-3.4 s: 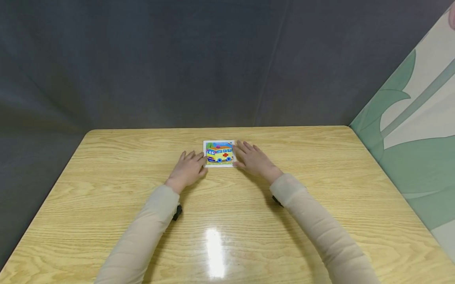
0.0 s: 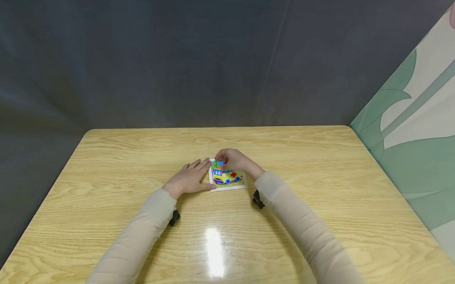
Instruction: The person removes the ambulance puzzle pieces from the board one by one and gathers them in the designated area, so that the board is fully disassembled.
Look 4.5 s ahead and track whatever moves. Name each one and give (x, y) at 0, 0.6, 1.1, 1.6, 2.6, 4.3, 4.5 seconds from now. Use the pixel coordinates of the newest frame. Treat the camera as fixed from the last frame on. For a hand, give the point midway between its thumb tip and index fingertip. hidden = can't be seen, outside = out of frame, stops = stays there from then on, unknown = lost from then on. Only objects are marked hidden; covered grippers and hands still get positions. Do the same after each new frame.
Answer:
green corner puzzle piece: (216, 165) (217, 165) (218, 165) (217, 165) (217, 164) (242, 147) (252, 146)
right hand: (223, 164) (221, 167) (221, 167) (221, 167) (221, 165) (251, 142) (260, 141)

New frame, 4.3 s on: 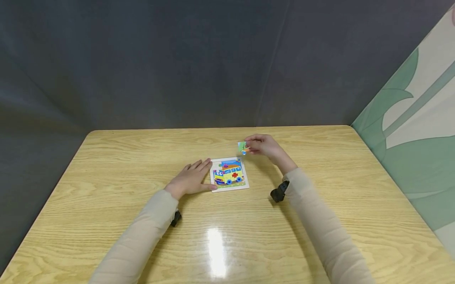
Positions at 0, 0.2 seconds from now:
green corner puzzle piece: (243, 148) (253, 146)

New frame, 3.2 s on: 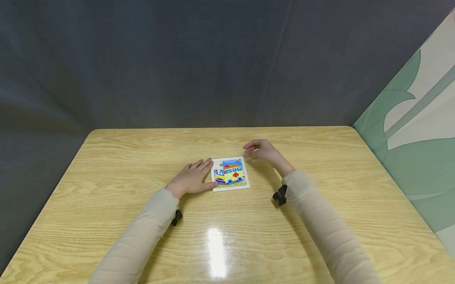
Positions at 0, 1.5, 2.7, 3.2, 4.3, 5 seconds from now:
blue puzzle piece with red siren: (227, 164) (227, 164) (228, 163) (228, 162) (251, 148) (273, 144)
right hand: (251, 152) (230, 167) (231, 164) (236, 162) (261, 146) (283, 143)

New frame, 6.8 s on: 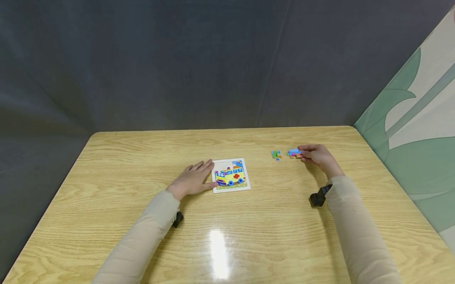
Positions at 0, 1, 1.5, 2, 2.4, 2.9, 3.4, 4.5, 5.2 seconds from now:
right hand: (305, 150) (308, 152) (309, 151) (294, 147) (266, 151) (246, 161) (243, 165) stops

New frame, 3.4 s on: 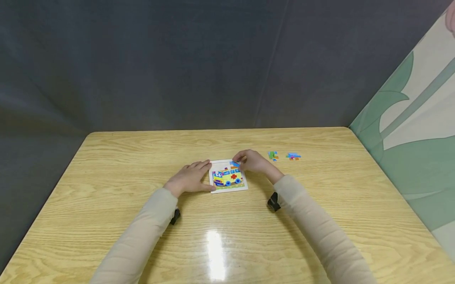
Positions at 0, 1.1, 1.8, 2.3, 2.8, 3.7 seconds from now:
blue and orange corner puzzle piece: (235, 165) (235, 165) (235, 164) (236, 164) (234, 164) (252, 147)
right hand: (241, 165) (239, 168) (238, 167) (239, 166) (239, 163) (256, 146)

